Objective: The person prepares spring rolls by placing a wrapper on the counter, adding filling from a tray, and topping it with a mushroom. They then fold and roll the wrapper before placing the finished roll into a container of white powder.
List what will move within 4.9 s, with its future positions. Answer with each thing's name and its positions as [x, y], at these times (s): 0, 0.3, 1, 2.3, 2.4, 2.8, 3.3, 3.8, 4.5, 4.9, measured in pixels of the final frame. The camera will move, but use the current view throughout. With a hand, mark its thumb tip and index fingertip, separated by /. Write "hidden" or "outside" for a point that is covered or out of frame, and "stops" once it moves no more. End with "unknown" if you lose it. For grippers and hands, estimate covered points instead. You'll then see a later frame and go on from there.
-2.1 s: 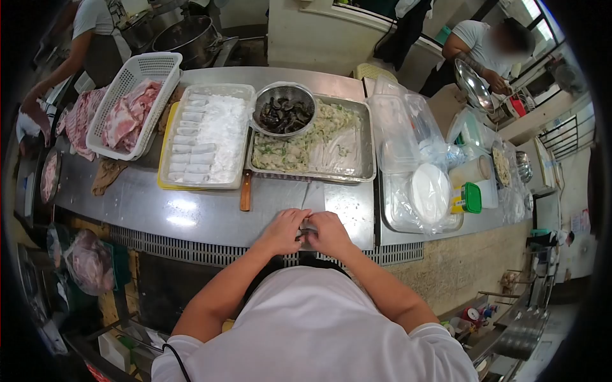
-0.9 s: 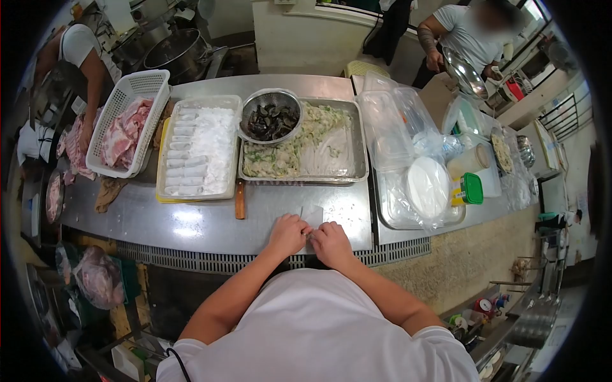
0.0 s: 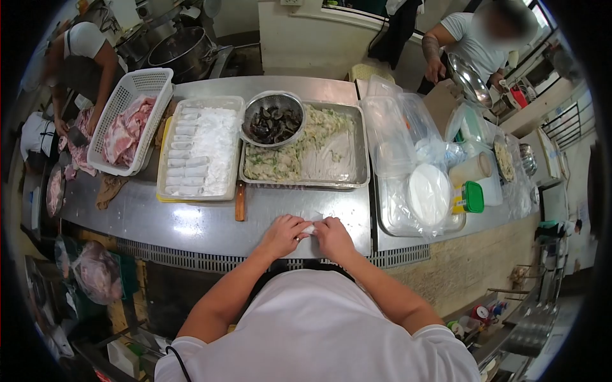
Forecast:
white spring roll: [309, 229] [311, 231] [311, 230] [309, 215] [311, 213] [305, 213] [258, 189] [200, 149] [197, 154] [197, 154]
left hand: [307, 236]/[311, 223] [307, 237]/[309, 224] [306, 238]/[308, 225] [308, 217]/[310, 206] [308, 218]/[311, 207] [296, 226]/[292, 209] [276, 232]/[268, 218] [275, 233]/[268, 220] [277, 236]/[272, 223] [306, 237]/[305, 224]
right hand: [317, 233]/[317, 221] [329, 198]/[339, 183] [328, 223]/[315, 198] [316, 223]/[315, 209] [316, 223]/[317, 207] [313, 222]/[308, 203] [262, 195]/[260, 180] [201, 152]/[201, 145] [276, 218]/[276, 209] [395, 220]/[398, 214]

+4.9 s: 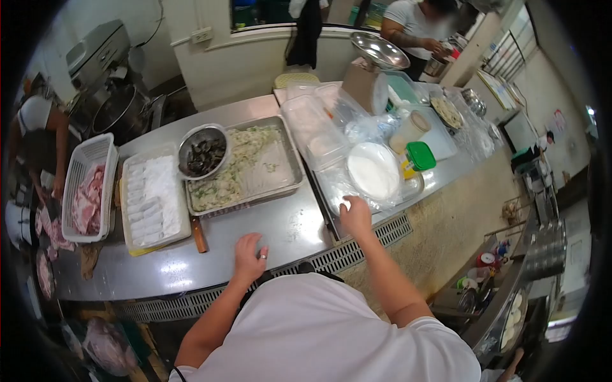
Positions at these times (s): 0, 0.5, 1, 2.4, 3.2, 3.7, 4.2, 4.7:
spring roll wrapper: hidden [371, 171] [345, 197] [256, 236] [252, 231] stops
left hand: [264, 248]/[259, 237] [287, 256]/[282, 244] [290, 257]/[283, 239] [244, 253]/[248, 247] [247, 251]/[241, 242] stops
right hand: [342, 205]/[345, 198] [366, 195]/[368, 194] [336, 221]/[336, 214] [277, 259]/[273, 241] [238, 194]/[236, 190] [234, 193]/[235, 192] [245, 195]/[247, 194] [237, 193]/[244, 191]

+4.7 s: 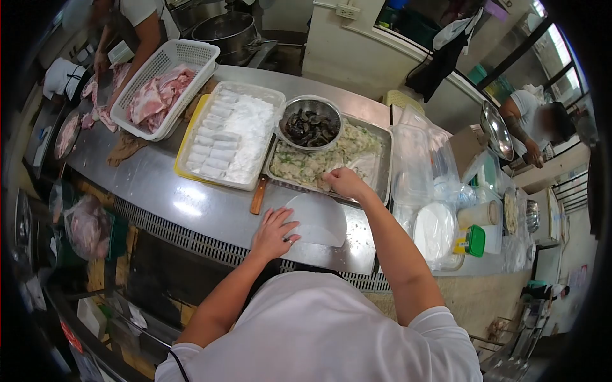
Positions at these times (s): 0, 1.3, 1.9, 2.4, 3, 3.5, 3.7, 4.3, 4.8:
portion of filling: [326, 180] [304, 236] [309, 236] [307, 234] [309, 233] stops
dark mushroom slice: hidden hidden hidden hidden hidden hidden [295, 127] [308, 234] [314, 236]
left hand: [298, 238]/[297, 224] [290, 237]/[287, 234] [290, 237]/[286, 235] [290, 237]/[287, 234] [290, 233]/[292, 221] [290, 233]/[291, 221] [290, 233]/[291, 222] [291, 233]/[291, 222] [287, 218]/[285, 207]
right hand: [323, 181]/[327, 182] [309, 242]/[306, 234] [321, 237]/[322, 235] [317, 241]/[317, 234] [326, 176]/[325, 170] [304, 139]/[297, 140] [302, 129]/[295, 126] [313, 237]/[311, 234] [341, 229]/[349, 225]

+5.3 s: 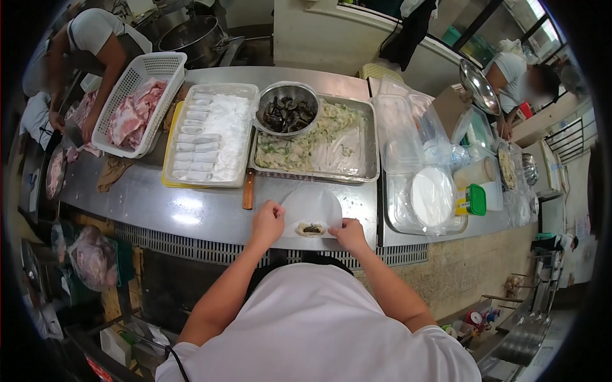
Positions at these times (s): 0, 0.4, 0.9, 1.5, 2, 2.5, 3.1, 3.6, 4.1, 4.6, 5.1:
spring roll wrapper: [311, 212] [309, 217] [314, 211] [313, 213] [314, 222] [315, 231] stops
left hand: [282, 213]/[278, 211] [286, 233]/[281, 237] [306, 233]/[305, 229] [304, 235]/[306, 215] [304, 254]/[313, 226] [310, 241]/[312, 234] [310, 231]/[313, 224] [312, 226]/[317, 215] [311, 233]/[316, 221] stops
right hand: [328, 230]/[331, 227] [325, 240]/[329, 235] [322, 226]/[327, 226] [317, 233]/[316, 226] [324, 250]/[321, 227] [320, 241]/[320, 232] [321, 235]/[320, 226] [322, 227]/[321, 218] [336, 191]/[340, 182] [320, 201]/[310, 182] [338, 219]/[318, 207]

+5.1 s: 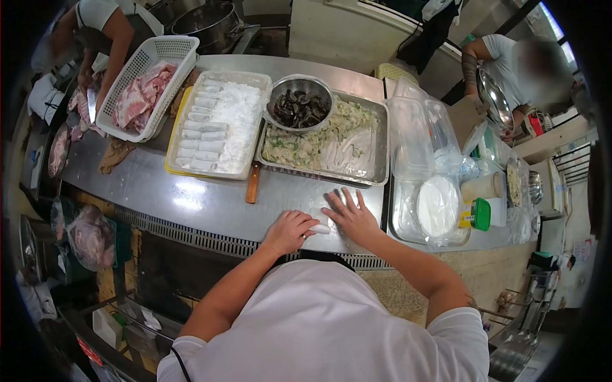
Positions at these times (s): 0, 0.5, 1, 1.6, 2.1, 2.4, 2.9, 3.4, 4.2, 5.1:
spring roll wrapper: [318, 228] [317, 221] [317, 210] [252, 155] [223, 114] [221, 114] [218, 121] stops
spring roll wrapper: hidden hidden hidden hidden hidden hidden hidden [446, 208] [441, 207] [316, 208]
left hand: [313, 234]/[317, 223] [315, 227]/[319, 216] [312, 213]/[312, 197] [287, 219]/[282, 204] [286, 218]/[280, 205] [288, 220]/[282, 206] [287, 221]/[283, 207] [359, 236]/[363, 223] [355, 238]/[358, 224] [296, 227]/[293, 223]
right hand: [342, 220]/[323, 207] [324, 230]/[322, 220] [322, 220]/[323, 203] [251, 161]/[249, 145] [225, 118]/[222, 112] [227, 119]/[224, 111] [320, 234]/[321, 226] [413, 232]/[422, 224] [430, 227]/[433, 226] [333, 233]/[338, 234]

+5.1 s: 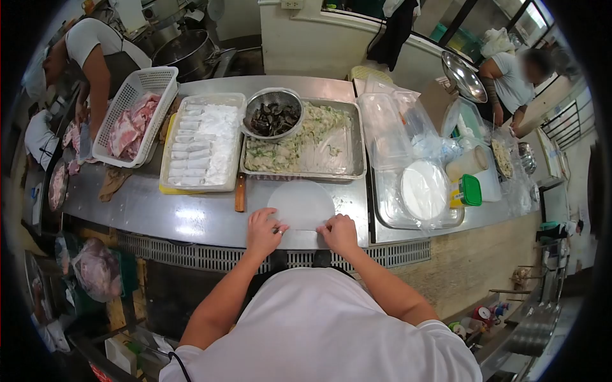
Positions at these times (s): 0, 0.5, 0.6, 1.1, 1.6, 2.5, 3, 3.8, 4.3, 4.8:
portion of filling: hidden hidden hidden hidden hidden hidden [299, 169] [293, 168] [289, 221] [294, 217]
right hand: [321, 230]/[327, 230] [322, 239]/[328, 221] [333, 235]/[341, 217] [325, 145]/[322, 129] [309, 149]/[305, 146] [335, 155]/[333, 152] [305, 169]/[300, 169] [293, 172]/[292, 168] [294, 222]/[290, 218] [305, 222]/[303, 219]

